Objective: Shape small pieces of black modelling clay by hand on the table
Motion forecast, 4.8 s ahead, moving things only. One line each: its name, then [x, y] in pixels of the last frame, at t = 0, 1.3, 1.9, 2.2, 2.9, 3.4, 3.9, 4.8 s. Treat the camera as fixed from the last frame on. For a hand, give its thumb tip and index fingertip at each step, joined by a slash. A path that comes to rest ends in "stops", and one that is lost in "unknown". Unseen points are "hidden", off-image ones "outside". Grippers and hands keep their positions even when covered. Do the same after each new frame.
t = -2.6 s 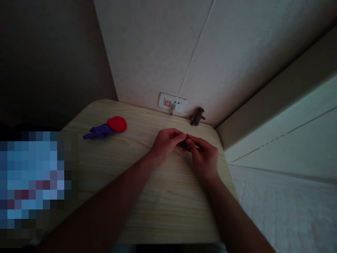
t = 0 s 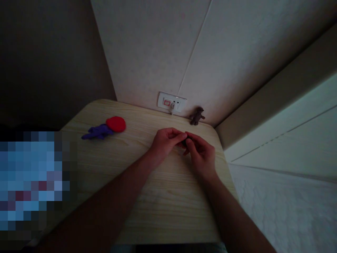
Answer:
left hand: [190, 135]/[185, 137] [188, 134]/[184, 136] [188, 137]/[189, 140] [185, 137]/[184, 130] [187, 135]/[185, 131] [188, 137]/[188, 135] stops

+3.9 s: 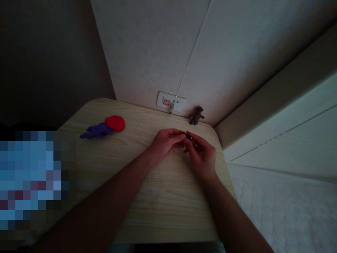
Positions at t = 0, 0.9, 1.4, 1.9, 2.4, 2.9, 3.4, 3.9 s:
flattened piece of black modelling clay: [187, 137] [187, 138] [186, 138] [186, 136] [186, 136] [186, 137] [192, 145] [194, 150]
left hand: [188, 137]/[188, 136] [188, 135]/[188, 136] [187, 135]/[187, 134] [187, 134]/[187, 131] [185, 134]/[185, 135] [184, 134]/[185, 136] [190, 142]/[188, 139] [192, 149]/[186, 135]
right hand: [185, 141]/[186, 132] [186, 141]/[186, 130] [186, 141]/[185, 131] [183, 142]/[187, 129] [185, 143]/[186, 129] [184, 143]/[187, 131] [180, 147]/[191, 141] [178, 152]/[181, 146]

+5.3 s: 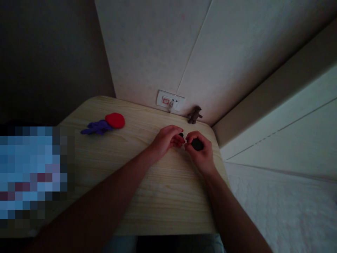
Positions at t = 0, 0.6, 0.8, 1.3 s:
left hand: [182, 130]/[183, 131] [183, 131]/[183, 132] [188, 136]/[185, 138] [192, 141]/[188, 146]
right hand: [186, 144]/[190, 145] [186, 145]/[190, 145] [187, 143]/[191, 144] [183, 143]/[187, 137]

